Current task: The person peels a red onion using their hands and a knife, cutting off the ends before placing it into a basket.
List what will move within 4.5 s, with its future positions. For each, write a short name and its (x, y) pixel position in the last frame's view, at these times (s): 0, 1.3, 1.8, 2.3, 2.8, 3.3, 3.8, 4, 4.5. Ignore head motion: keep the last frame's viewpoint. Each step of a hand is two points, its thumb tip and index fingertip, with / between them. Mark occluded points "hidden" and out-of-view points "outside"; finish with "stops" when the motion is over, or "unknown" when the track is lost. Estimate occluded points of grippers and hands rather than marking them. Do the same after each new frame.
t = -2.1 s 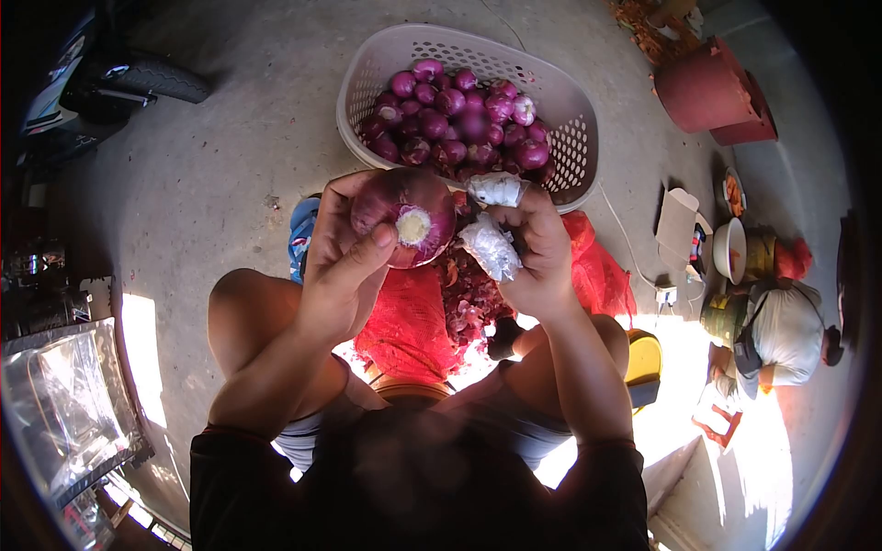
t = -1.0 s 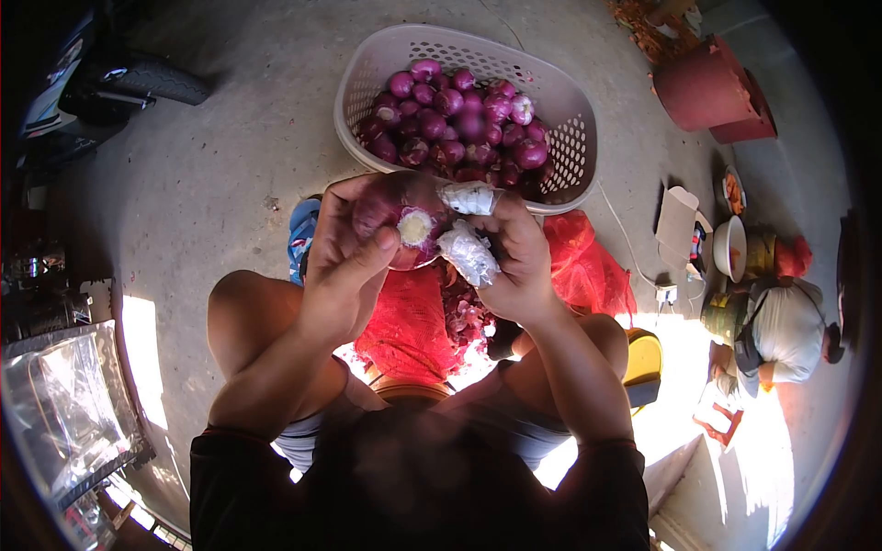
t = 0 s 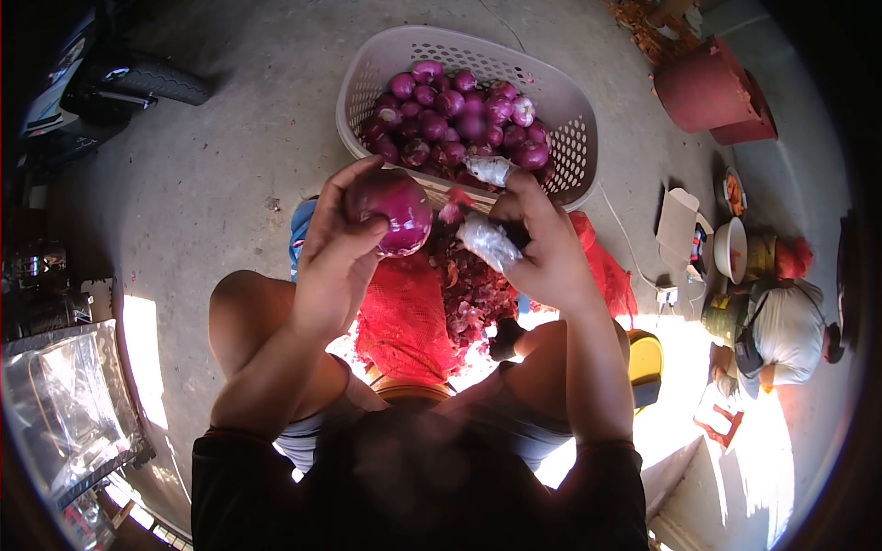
large red onion: (390, 212) (398, 217) (403, 219) (406, 231) (401, 255) (389, 258) (384, 208) (385, 206) (397, 212)
small black-handled knife: (504, 229) (484, 255) (472, 258) (474, 270) (447, 291) (449, 287) (463, 252) (463, 249) (466, 245)
left hand: (377, 219)/(376, 159) (412, 233)/(392, 167) (403, 233)/(394, 173) (373, 203)/(408, 177) (361, 199)/(422, 202) (356, 201)/(418, 219) (357, 205)/(352, 171) (362, 206)/(349, 171) (392, 224)/(358, 182)
right hand: (478, 241)/(495, 175) (470, 277)/(468, 233) (449, 281)/(470, 194) (461, 291)/(465, 203) (455, 313)/(449, 221) (451, 309)/(441, 220) (447, 283)/(457, 218) (449, 277)/(457, 216) (451, 269)/(463, 214)

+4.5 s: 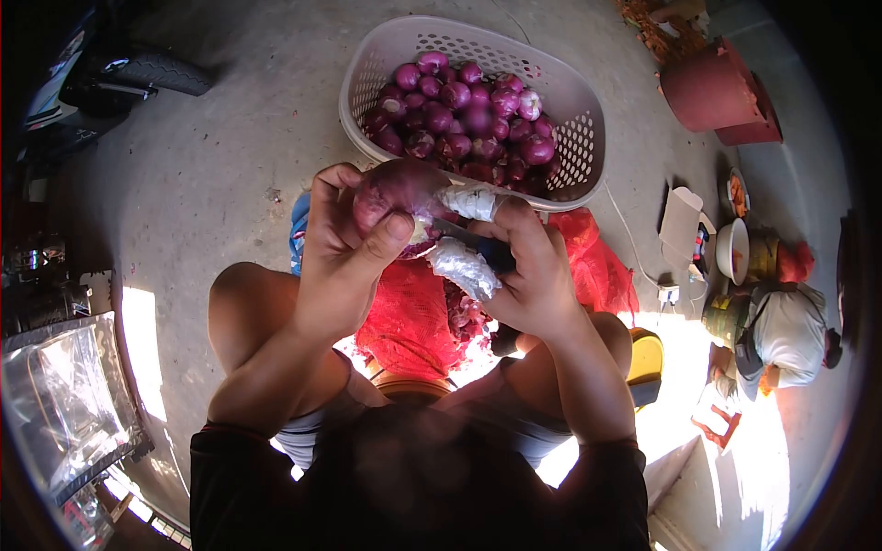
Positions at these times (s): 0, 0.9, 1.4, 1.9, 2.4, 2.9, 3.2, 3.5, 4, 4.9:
large red onion: (404, 205) (401, 206) (402, 207) (402, 208) (404, 206) (387, 195) (404, 206) (411, 206) (405, 206) (395, 205)
small black-handled knife: (474, 241) (471, 240) (476, 239) (489, 235) (502, 203) (498, 232) (488, 239) (487, 239) (483, 238) (496, 216)
left hand: (399, 219)/(363, 173) (399, 222)/(361, 176) (404, 228)/(364, 180) (396, 226)/(360, 180) (375, 218)/(370, 170) (356, 191)/(369, 144) (403, 214)/(386, 145) (417, 223)/(399, 148) (414, 221)/(394, 144) (372, 202)/(382, 143)
right hand: (458, 266)/(472, 209) (445, 266)/(472, 205) (447, 258)/(466, 211) (444, 252)/(470, 212) (483, 231)/(517, 180) (473, 246)/(490, 180) (465, 264)/(482, 199) (470, 266)/(481, 197) (459, 257)/(468, 207) (470, 232)/(490, 185)

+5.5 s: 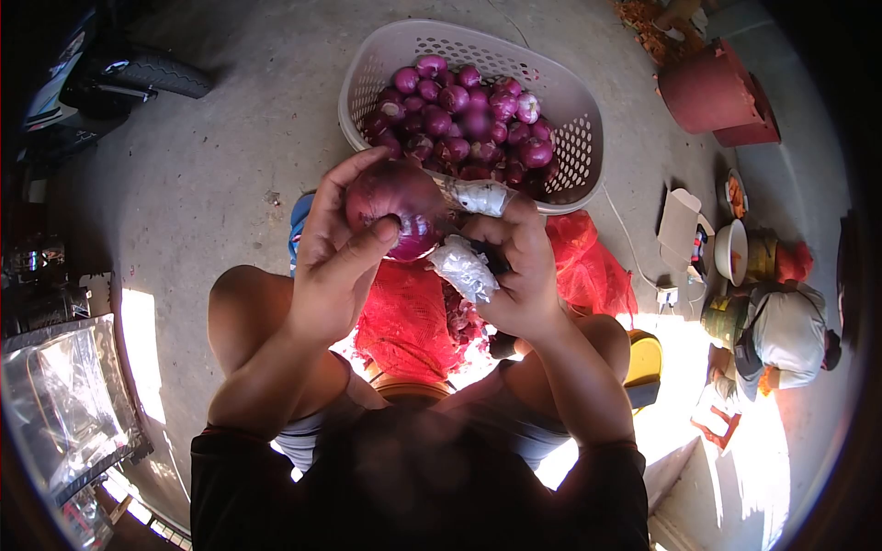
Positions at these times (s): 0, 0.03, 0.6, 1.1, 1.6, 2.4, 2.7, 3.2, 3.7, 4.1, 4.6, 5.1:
large red onion: (394, 209) (394, 209) (394, 207) (395, 206) (400, 211) (403, 223) (405, 225) (403, 235) (394, 216) (405, 214) (410, 218) (416, 245)
small black-handled knife: (478, 247) (476, 246) (469, 246) (469, 249) (482, 241) (477, 254) (480, 251) (495, 260) (507, 268) (494, 258) (487, 257) (486, 284)
left hand: (387, 221)/(379, 147) (393, 223)/(381, 147) (394, 223)/(379, 150) (396, 222)/(378, 149) (385, 222)/(383, 149) (368, 227)/(397, 158) (365, 222)/(403, 164) (354, 222)/(413, 178) (382, 236)/(372, 161) (417, 238)/(400, 164) (409, 235)/(401, 165) (369, 209)/(438, 192)
right hand: (438, 270)/(470, 203) (438, 269)/(471, 204) (440, 270)/(467, 201) (440, 269)/(469, 201) (446, 259)/(464, 201) (443, 275)/(463, 209) (438, 266)/(464, 210) (457, 255)/(479, 204) (481, 278)/(482, 198) (471, 270)/(484, 185) (465, 283)/(475, 190) (472, 304)/(469, 208)

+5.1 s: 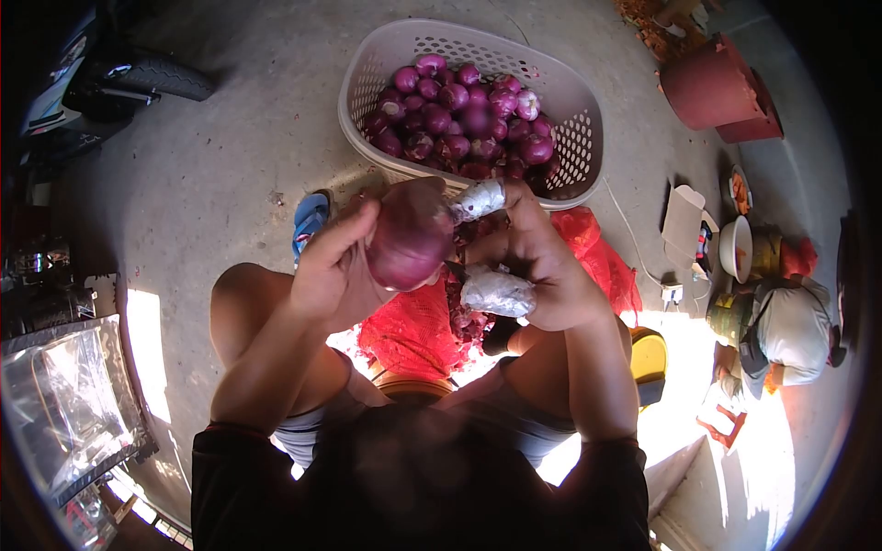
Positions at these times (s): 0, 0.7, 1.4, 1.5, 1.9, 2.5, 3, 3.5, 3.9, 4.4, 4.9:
large red onion: (409, 237) (397, 210) (395, 201) (394, 201) (393, 204) (385, 198) (389, 201) (387, 200) stops
small black-handled knife: (478, 274) (510, 246) (466, 243) (466, 241) (469, 237) (465, 239) (466, 235) (473, 232) (483, 199) (463, 235) (462, 234)
left hand: (362, 202)/(431, 185) (352, 186)/(400, 163) (373, 211)/(366, 166) (382, 212)/(363, 164) (380, 213)/(364, 169) (369, 209)/(360, 167) (393, 219)/(356, 171) (377, 216)/(357, 168) (360, 214)/(352, 161) (362, 211)/(351, 162) (376, 211)/(349, 165)
right hand: (464, 295)/(461, 199) (473, 271)/(484, 177) (439, 267)/(464, 198) (446, 267)/(460, 205) (440, 252)/(456, 211) (432, 267)/(464, 206) (433, 250)/(453, 205) (429, 248)/(451, 207) (459, 229)/(490, 177) (425, 261)/(462, 192) (429, 251)/(459, 194)

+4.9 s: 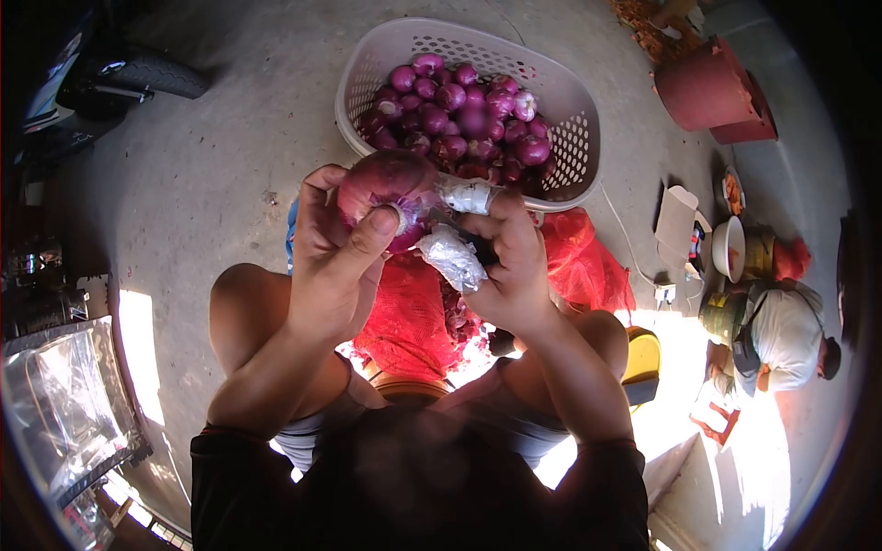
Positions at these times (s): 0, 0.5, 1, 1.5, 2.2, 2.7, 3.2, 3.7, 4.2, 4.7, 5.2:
large red onion: (389, 200) (387, 201) (389, 202) (392, 203) (390, 202) (389, 201) (394, 203) (369, 196) (400, 199) (400, 218) (410, 205)
small black-handled knife: (467, 238) (469, 240) (473, 239) (476, 235) (474, 238) (463, 233) (476, 222) (497, 227) (497, 249) (502, 253) (483, 255)
left hand: (382, 215)/(354, 167) (371, 207)/(356, 166) (364, 205)/(368, 171) (372, 204)/(366, 174) (358, 200)/(369, 170) (368, 206)/(360, 171) (370, 205)/(368, 170) (325, 193)/(350, 149) (410, 233)/(375, 144) (419, 255)/(395, 148) (418, 240)/(385, 157)
right hand: (433, 255)/(464, 198) (434, 262)/(467, 197) (437, 256)/(463, 197) (436, 250)/(457, 196) (435, 255)/(457, 198) (427, 248)/(459, 184) (445, 233)/(469, 186) (460, 233)/(475, 186) (479, 270)/(489, 210) (467, 274)/(488, 182) (456, 273)/(472, 185)

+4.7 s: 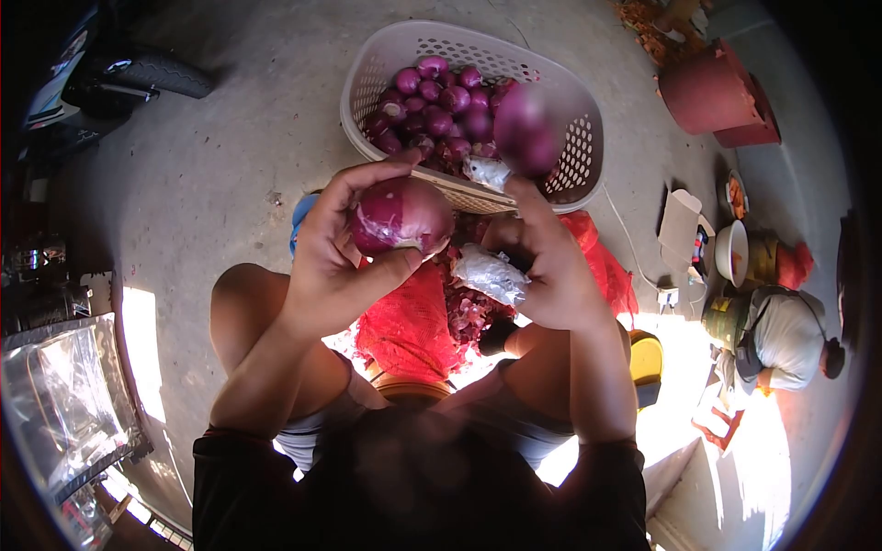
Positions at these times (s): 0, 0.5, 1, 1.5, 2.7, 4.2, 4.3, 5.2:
large red onion: (402, 218) (412, 205) (407, 200) stops
small black-handled knife: (503, 253) (484, 255) (470, 241) (477, 245) (457, 241) (483, 233) (489, 230) (462, 244)
left hand: (421, 254)/(398, 149) (420, 239)/(388, 157) (423, 241)/(372, 169) (417, 239)/(368, 177) (417, 236)/(364, 178) (405, 229)/(366, 164) (401, 227)/(365, 163) (411, 230)/(367, 166)
right hand: (469, 274)/(490, 182) (458, 272)/(474, 186) (445, 264)/(465, 206) (435, 255)/(459, 220) (426, 266)/(466, 200) (448, 244)/(484, 193) (459, 236)/(486, 189) (426, 267)/(472, 201)

